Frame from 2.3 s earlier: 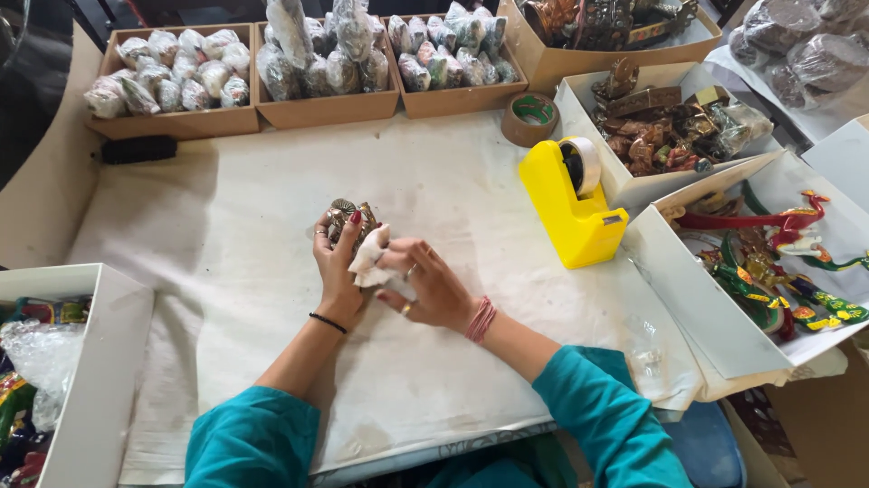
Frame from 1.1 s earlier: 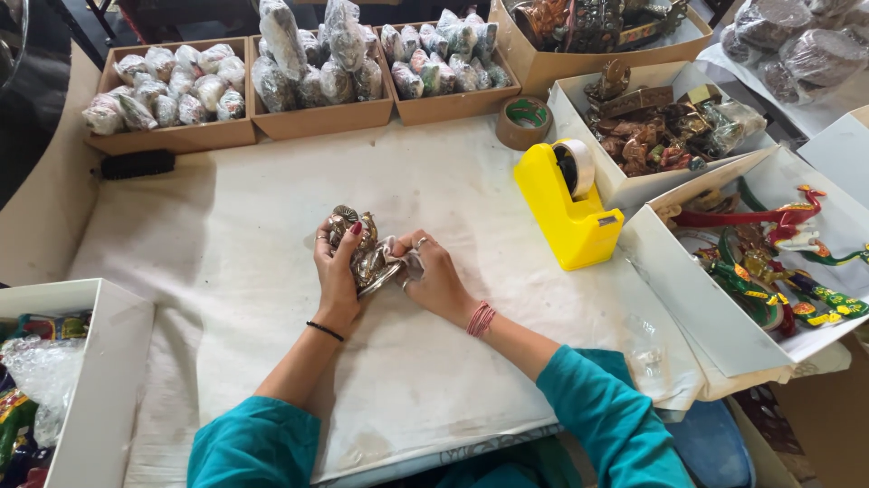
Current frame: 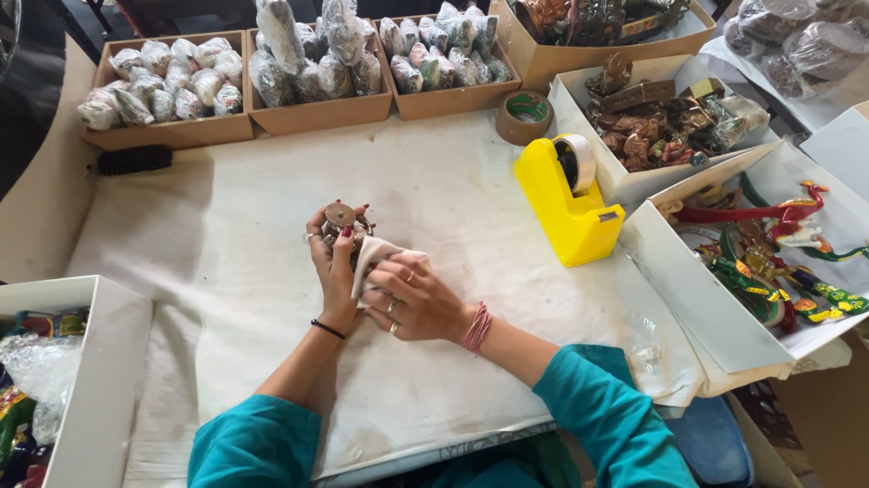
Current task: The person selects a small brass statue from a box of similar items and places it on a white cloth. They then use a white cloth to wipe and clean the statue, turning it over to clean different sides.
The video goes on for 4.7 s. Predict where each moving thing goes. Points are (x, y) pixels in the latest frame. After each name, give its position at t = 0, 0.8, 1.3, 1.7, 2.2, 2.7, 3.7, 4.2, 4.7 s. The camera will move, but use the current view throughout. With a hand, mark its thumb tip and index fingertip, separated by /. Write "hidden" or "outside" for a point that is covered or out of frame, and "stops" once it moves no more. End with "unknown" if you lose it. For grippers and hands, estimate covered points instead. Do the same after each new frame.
small brass statue: (349, 237) (359, 247) (365, 249) (361, 248) (362, 251) (360, 253) (348, 252) stops
small white wiping cloth: (376, 259) (396, 258) (400, 261) (388, 253) (389, 248) (381, 265) (376, 283) (373, 271) (377, 271)
left hand: (345, 230)/(335, 205) (354, 236)/(341, 206) (362, 238)/(347, 206) (356, 233)/(342, 204) (335, 223)/(340, 207) (335, 225)/(342, 216) (305, 229)/(348, 229) (303, 228)/(344, 226) (297, 226)/(343, 224)
right hand: (370, 307)/(365, 286) (404, 259)/(403, 252) (406, 260)/(402, 255) (397, 271)/(395, 259) (400, 256)/(404, 240) (390, 274)/(387, 262) (383, 286)/(385, 249) (379, 280)/(384, 262) (384, 275)/(383, 265)

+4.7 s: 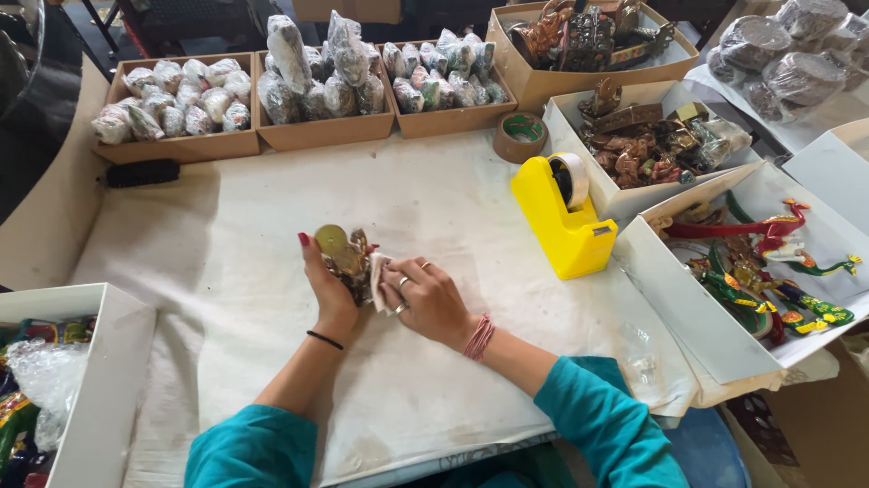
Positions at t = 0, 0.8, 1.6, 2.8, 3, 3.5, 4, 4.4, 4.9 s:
small white wiping cloth: (379, 281) (385, 278) (371, 273) (379, 274) (382, 265) (403, 259) (405, 262) (408, 245) (387, 275)
right hand: (386, 285)/(385, 275) (397, 277)/(392, 268) (376, 307)/(367, 294) (376, 320)/(372, 295) (382, 303)/(379, 284) (382, 304)/(383, 279) (403, 275)/(409, 236) (414, 261)/(412, 251) (394, 284)/(392, 276)

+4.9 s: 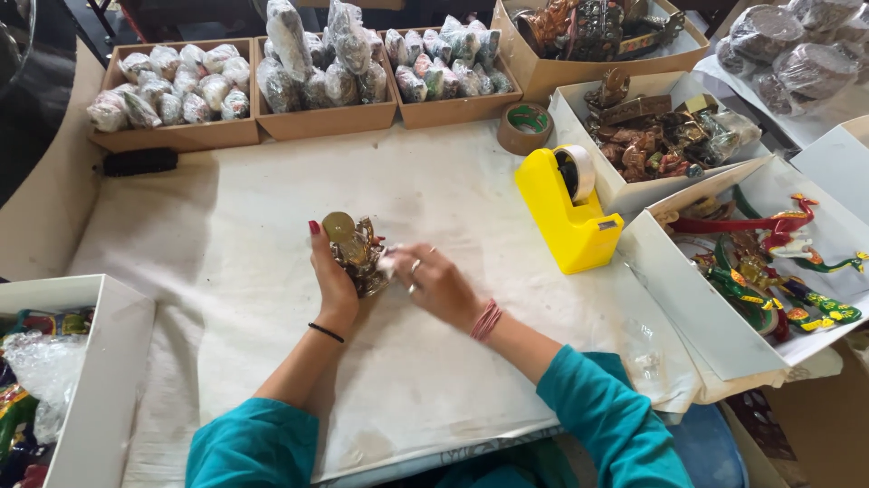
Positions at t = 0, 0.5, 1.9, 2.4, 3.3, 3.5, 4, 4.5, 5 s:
small brass statue: (354, 255) (351, 251) (358, 254) (370, 258) (368, 242) (362, 246) (373, 246) (363, 234) (367, 239)
small white wiping cloth: (388, 264) (381, 266) (394, 278) (398, 264) (381, 267) (384, 263) (421, 253) (410, 245) (400, 261)
left hand: (308, 225)/(353, 224) (306, 225)/(355, 225) (306, 226)/(354, 228) (346, 220)/(374, 235) (369, 237)/(383, 240) (352, 234)/(387, 238) (369, 246)/(355, 232) (370, 239)/(358, 224) (379, 237)/(377, 227)
right hand: (395, 274)/(393, 265) (383, 288)/(381, 278) (392, 265)/(398, 269) (395, 277)/(409, 273) (388, 284)/(383, 263) (386, 296)/(369, 288) (421, 241)/(411, 240) (403, 267)/(400, 245) (396, 275)/(389, 264)

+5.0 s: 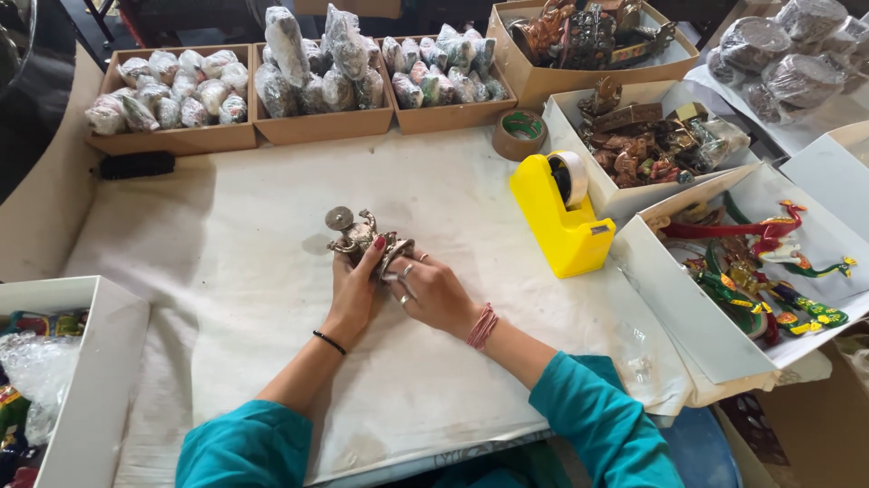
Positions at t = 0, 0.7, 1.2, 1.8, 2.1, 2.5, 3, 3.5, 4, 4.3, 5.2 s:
small brass statue: (367, 244) (357, 241) (396, 248) (417, 277) (376, 252) (368, 248) (377, 251) (400, 258) (364, 255) (363, 256) (377, 254)
small white wiping cloth: (399, 266) (399, 249) (421, 247) (415, 251) (412, 253) (410, 269) (414, 257) (421, 248) (400, 255) (406, 262) (414, 251)
left hand: (378, 242)/(376, 232) (367, 241)/(365, 233) (416, 265)/(365, 223) (443, 292)/(419, 245) (416, 261)/(383, 232) (403, 255)/(380, 235) (409, 260)/(384, 234) (428, 273)/(397, 230) (389, 246)/(357, 229) (391, 247)/(358, 230) (402, 255)/(365, 228)
right hand: (395, 280)/(388, 269) (433, 234)/(410, 236) (425, 243)/(416, 236) (429, 254)/(407, 246) (418, 248)/(408, 244) (414, 252)/(411, 248) (413, 249)/(406, 244) (419, 245)/(407, 241) (411, 250)/(398, 247) (424, 237)/(392, 240) (416, 251)/(398, 235)

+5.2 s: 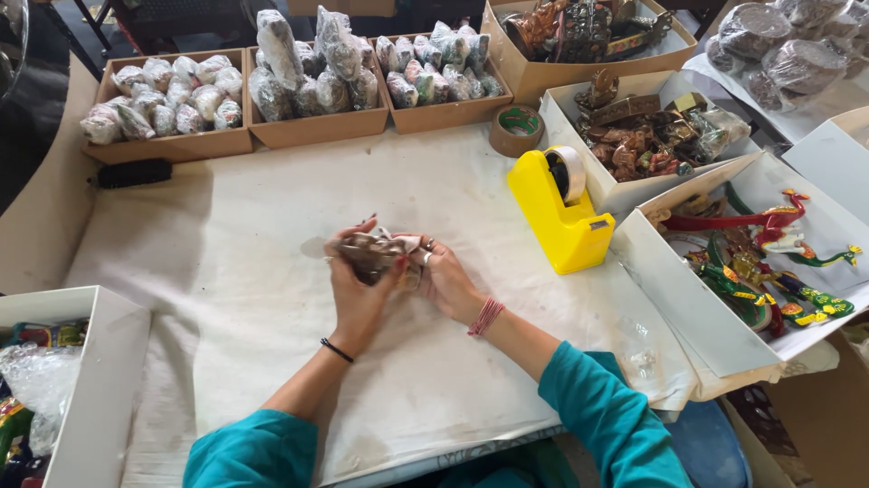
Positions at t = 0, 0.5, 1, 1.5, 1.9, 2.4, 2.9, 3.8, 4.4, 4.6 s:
small brass statue: (372, 256) (370, 251) (370, 246) (364, 243) (386, 250) (379, 255) (385, 259) (386, 250) (394, 251) (396, 252)
small white wiping cloth: (410, 252) (412, 261) (403, 271) (413, 231) (403, 216) (386, 217) (380, 219) (393, 222) (407, 222) (412, 221)
left hand: (397, 257)/(360, 231) (395, 250)/(376, 235) (388, 249)/(349, 218) (388, 245)/(347, 217) (405, 262)/(375, 214) (392, 269)/(381, 223) (408, 279)/(371, 238) (404, 272)/(367, 227) (417, 274)/(376, 226) (419, 275)/(376, 228)
right hand: (412, 253)/(394, 237) (413, 250)/(395, 239) (407, 254)/(389, 239) (418, 240)/(409, 230) (416, 247)/(415, 214) (401, 266)/(392, 224) (400, 262)/(394, 220) (403, 263)/(401, 217) (413, 241)/(407, 207) (417, 241)/(413, 222)

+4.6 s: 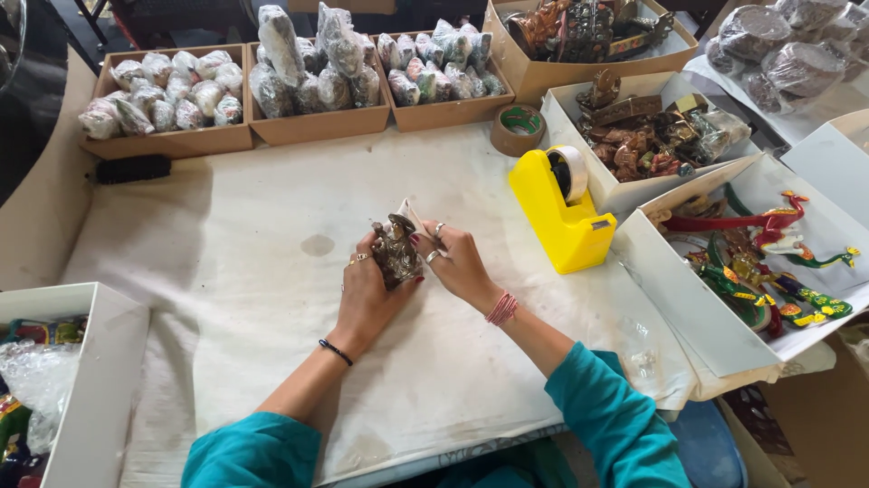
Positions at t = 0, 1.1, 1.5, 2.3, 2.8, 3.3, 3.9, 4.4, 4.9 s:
small brass statue: (395, 253) (409, 264) (410, 265) (395, 249) (384, 245) (383, 233) stops
small white wiping cloth: (411, 222) (411, 228) (412, 231) (431, 207) (396, 241) (377, 258) (373, 242) (363, 245) (358, 253)
left hand: (418, 277)/(375, 229) (425, 294)/(386, 226) (425, 294)/(387, 225) (412, 276)/(377, 230) (403, 270)/(373, 239) (394, 278)/(388, 250) (391, 276)/(387, 256) (393, 279)/(390, 253) (396, 283)/(394, 252)
right hand: (416, 242)/(412, 224) (420, 228)/(414, 224) (420, 229)/(415, 226) (446, 217)/(437, 192) (415, 262)/(399, 232) (406, 277)/(381, 256) (397, 264)/(378, 239) (382, 278)/(368, 241) (370, 278)/(351, 245)

